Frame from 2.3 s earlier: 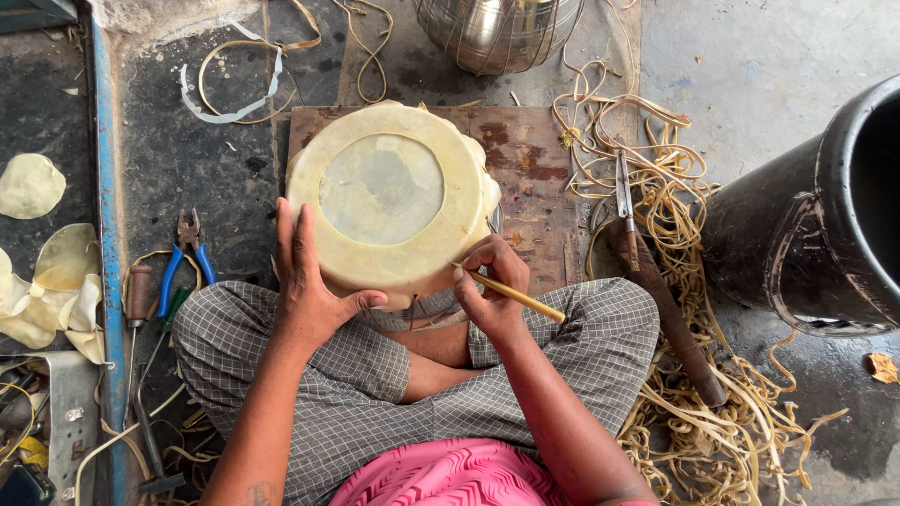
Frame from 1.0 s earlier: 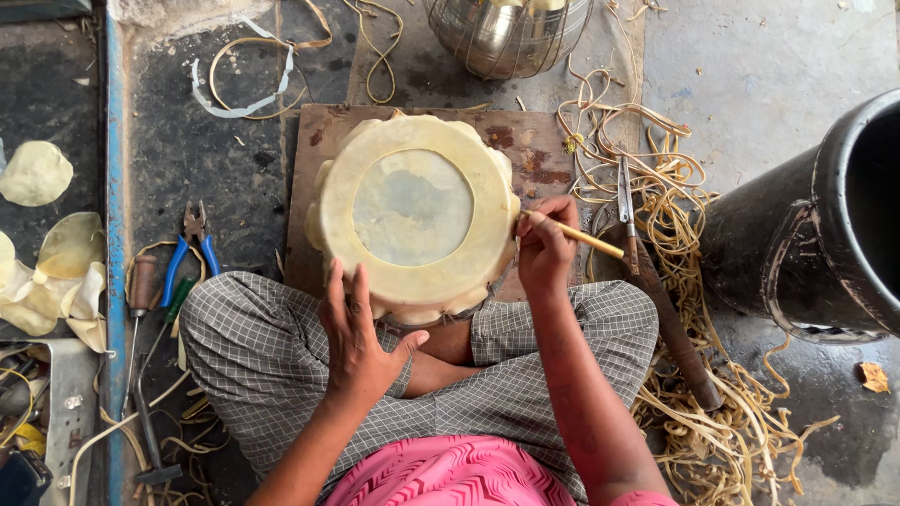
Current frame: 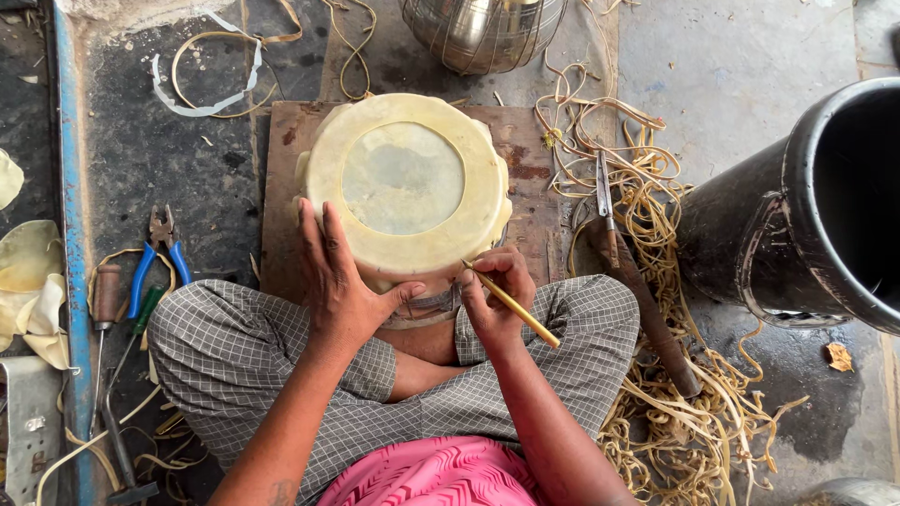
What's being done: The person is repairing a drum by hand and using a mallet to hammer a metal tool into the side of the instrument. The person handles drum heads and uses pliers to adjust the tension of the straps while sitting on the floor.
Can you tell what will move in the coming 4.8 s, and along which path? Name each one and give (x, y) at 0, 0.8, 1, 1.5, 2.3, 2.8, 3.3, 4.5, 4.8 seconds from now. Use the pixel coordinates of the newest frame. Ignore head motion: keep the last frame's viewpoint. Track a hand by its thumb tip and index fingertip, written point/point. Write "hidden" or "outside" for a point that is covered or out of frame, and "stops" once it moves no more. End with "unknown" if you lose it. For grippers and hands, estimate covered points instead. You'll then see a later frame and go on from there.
steel drum with cream hide head: (405, 200) (408, 195) (407, 196) (406, 198) (404, 200) (404, 200) (398, 191) (341, 248) (341, 248)
yellow pencil: (512, 304) (515, 302) (515, 302) (515, 300) (515, 299) (514, 300) (540, 304) (463, 332) (436, 343)
left hand: (426, 290)/(323, 205) (427, 292)/(327, 204) (427, 291)/(327, 205) (426, 292)/(326, 205) (427, 292)/(325, 205) (427, 291)/(327, 205) (429, 292)/(331, 213) (205, 374)/(185, 378) (190, 376)/(171, 373)
right hand: (467, 270)/(481, 269) (468, 271)/(479, 269) (467, 271)/(478, 269) (468, 271)/(479, 269) (468, 269)/(480, 269) (467, 268)/(479, 268) (485, 269)/(495, 269) (420, 338)/(415, 323) (411, 364)/(405, 340)

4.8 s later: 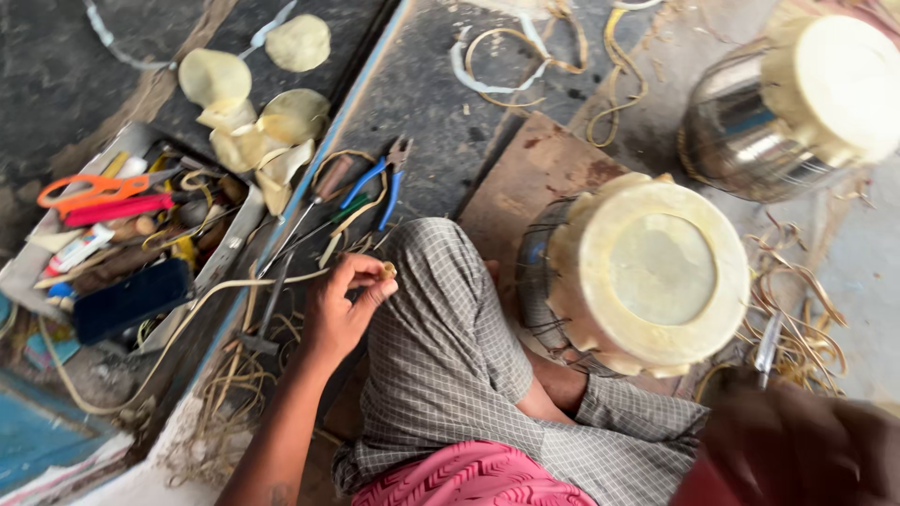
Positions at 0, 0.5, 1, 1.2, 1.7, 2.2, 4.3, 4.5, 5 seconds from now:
yellow pencil: (631, 402) (591, 389) (606, 383) (591, 378) (575, 370) (508, 318) hidden hidden hidden
small brownish pencil sharpener: (388, 270) (472, 313) (503, 346) (503, 351) (511, 362) (461, 329) hidden hidden hidden
left hand: (392, 281)/(379, 269) (473, 324)/(469, 302) (496, 354)/(497, 334) (504, 364)/(505, 344) (513, 377)/(510, 355) (463, 338)/(461, 329) (390, 184)/(397, 175) (440, 190)/(445, 178) (583, 205)/(572, 199)
right hand: (605, 405)/(599, 380) (537, 378)/(539, 363) (550, 371)/(557, 358) (538, 374)/(549, 360) (570, 374)/(572, 360) (525, 354)/(531, 320) outside outside (840, 439)/(829, 424)

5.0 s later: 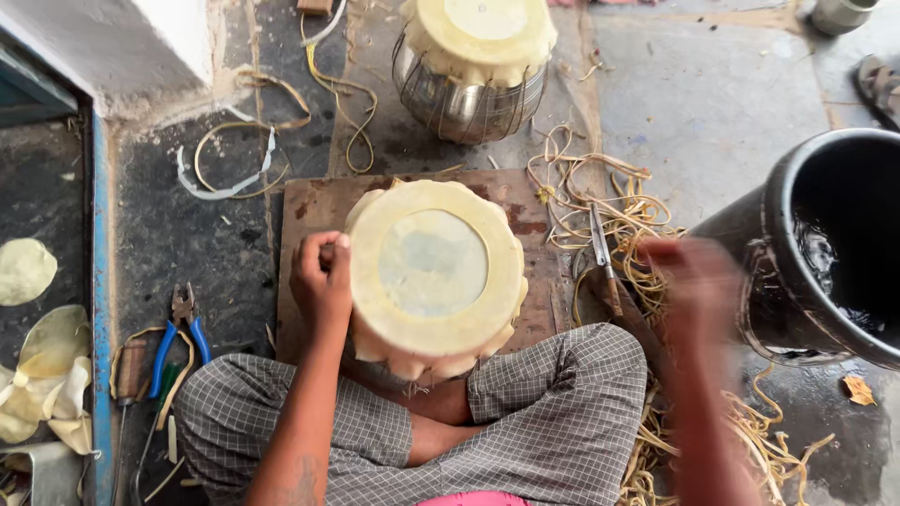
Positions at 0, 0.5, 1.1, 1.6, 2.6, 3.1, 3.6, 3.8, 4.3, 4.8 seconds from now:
steel drum with cream hide head: (433, 281) (443, 261) (444, 260) (440, 298) (416, 330) (443, 341) stops
dark wooden club mallet: (630, 318) (630, 318) (630, 318) (630, 318) (666, 405) (663, 437) (612, 425) (632, 423) (646, 403) (685, 319)
small metal chisel: hidden hidden hidden hidden (454, 300) (472, 284) (491, 302) (501, 317) (507, 324) (517, 336)
left hand: (344, 241)/(337, 239) (359, 203)/(361, 206) (359, 222)/(359, 222) (346, 222)/(347, 236) (464, 281)/(460, 266) (486, 293)/(485, 254) (499, 312)/(505, 294) (504, 327)/(510, 311) (516, 344)/(511, 322) (520, 358)/(515, 336)
right hand: (665, 264)/(656, 256) (415, 350)/(409, 308) (459, 184)/(471, 164) (523, 291)/(552, 272) (665, 425)/(666, 432) (664, 474)/(629, 433) (618, 464)/(594, 435) (634, 457)/(605, 404) (646, 456)/(634, 408) (732, 473)/(745, 339)

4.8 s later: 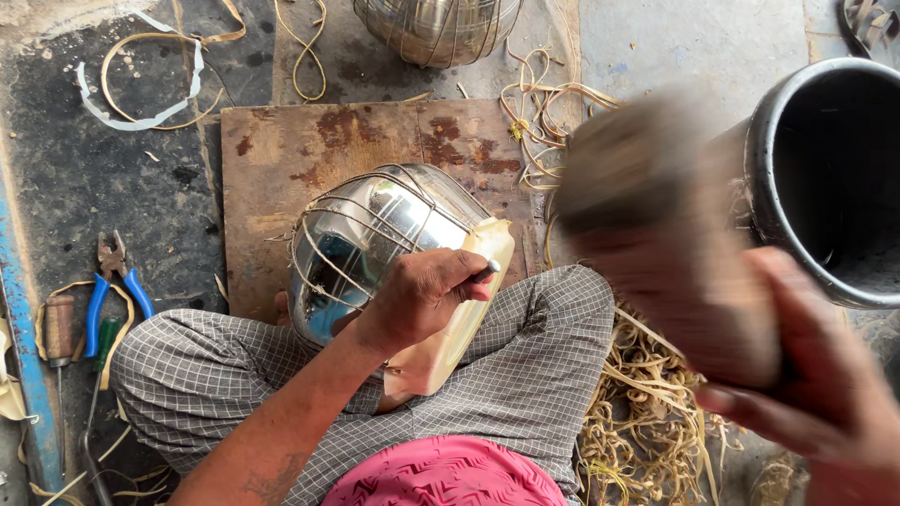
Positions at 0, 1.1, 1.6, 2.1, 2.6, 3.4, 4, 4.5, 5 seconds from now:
dark wooden club mallet: (675, 246) (657, 283) (702, 237) (669, 265) (639, 273) (617, 272) (510, 266) (556, 254) (651, 310)
small metal chisel: (485, 270) (467, 274) (477, 285) (455, 244) (479, 267) (467, 280) (415, 221) (461, 287) (463, 295)
left hand: (489, 292)/(484, 270) (482, 295)/(477, 277) (486, 300)/(480, 280) (476, 270)/(467, 267) (494, 286)/(491, 264) (487, 282)/(485, 267) (434, 244)/(420, 241) (472, 309)/(460, 296) (479, 315)/(468, 297)
right hand: (705, 399)/(730, 263) (686, 404)/(702, 288) (679, 394)/(704, 272) (687, 391)/(703, 261) (661, 393)/(676, 273) (638, 379)/(619, 258) (490, 261)/(494, 244) (526, 258)/(539, 230) (623, 374)/(620, 302)

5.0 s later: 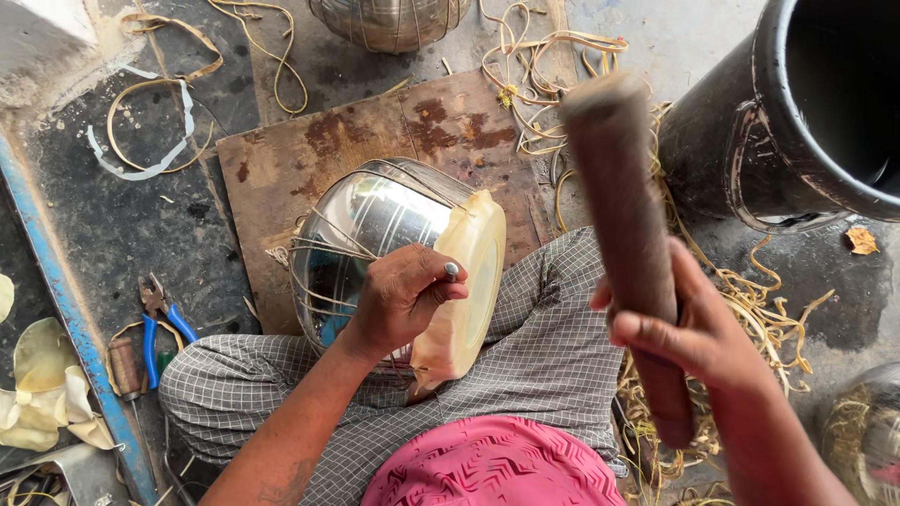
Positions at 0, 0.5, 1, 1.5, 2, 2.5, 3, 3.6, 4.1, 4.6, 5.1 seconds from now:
dark wooden club mallet: (630, 253) (613, 243) (630, 237) (633, 198) (610, 235) (584, 187) (602, 207) (562, 232) (641, 134) (586, 215) (636, 139)
small metal chisel: (449, 273) (456, 286) (438, 252) (457, 268) (450, 235) (459, 246) (454, 226) (458, 225) (461, 224) (457, 213) (472, 215)
left hand: (468, 290)/(453, 273) (467, 296)/(458, 282) (461, 270)/(450, 258) (468, 278)/(458, 267) (468, 253)/(459, 244) (466, 261)/(463, 246) (470, 240)/(458, 233) (471, 252)/(467, 238) (472, 240)/(460, 231) (467, 227)/(461, 221) (485, 231)/(471, 225)
right hand: (622, 324)/(620, 248) (623, 400)/(628, 256) (659, 358)/(669, 202) (682, 368)/(721, 198) (642, 348)/(646, 192) (627, 337)/(623, 204) (624, 313)/(639, 168) (606, 324)/(595, 196) (677, 286)/(710, 120) (617, 317)/(615, 179) (673, 274)/(696, 100)

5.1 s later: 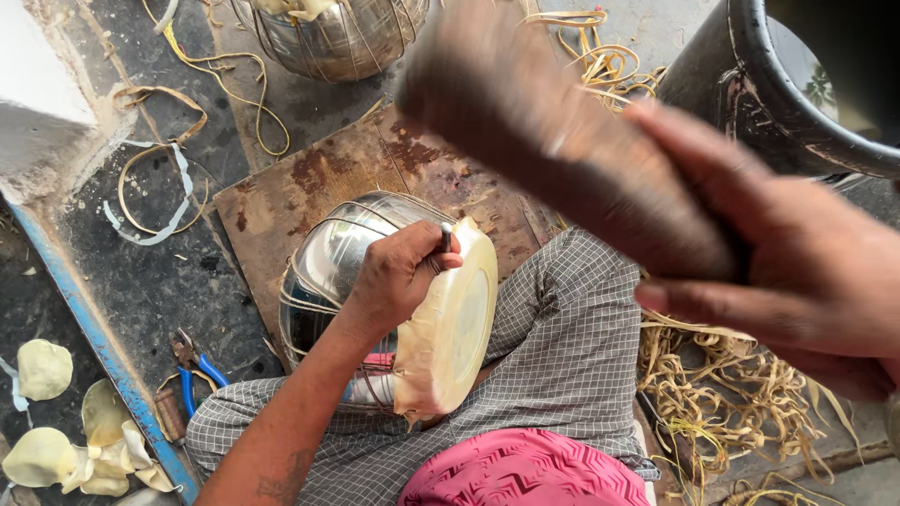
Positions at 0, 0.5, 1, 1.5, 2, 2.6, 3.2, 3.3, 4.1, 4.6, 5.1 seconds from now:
dark wooden club mallet: (574, 155) (588, 249) (513, 247) (545, 241) (627, 251) (607, 269) (603, 278) (601, 278) (595, 280) (525, 249) (529, 265)
small metal chisel: (444, 240) (439, 208) (410, 279) (381, 272) (425, 285) (428, 285) (427, 283) (428, 283) (426, 298) (438, 286) (444, 273)
left hand: (461, 254)/(446, 250) (441, 224)/(439, 218) (424, 285)/(414, 285) (406, 286)/(407, 284) (448, 296)/(431, 291) (449, 296)/(433, 290) (447, 294)/(429, 290) (451, 295)/(429, 290) (461, 302)/(429, 292) (462, 297)/(435, 288) (459, 289)/(439, 277)
right hand: (638, 297)/(633, 99) (568, 258)/(553, 239) (500, 235)/(492, 227) (534, 234)/(523, 213) (614, 267)/(594, 220) (595, 294)/(579, 239) (587, 299)/(576, 242) (585, 300)/(575, 243) (576, 312)/(574, 254) (600, 420)/(613, 242) (592, 394)/(565, 211)

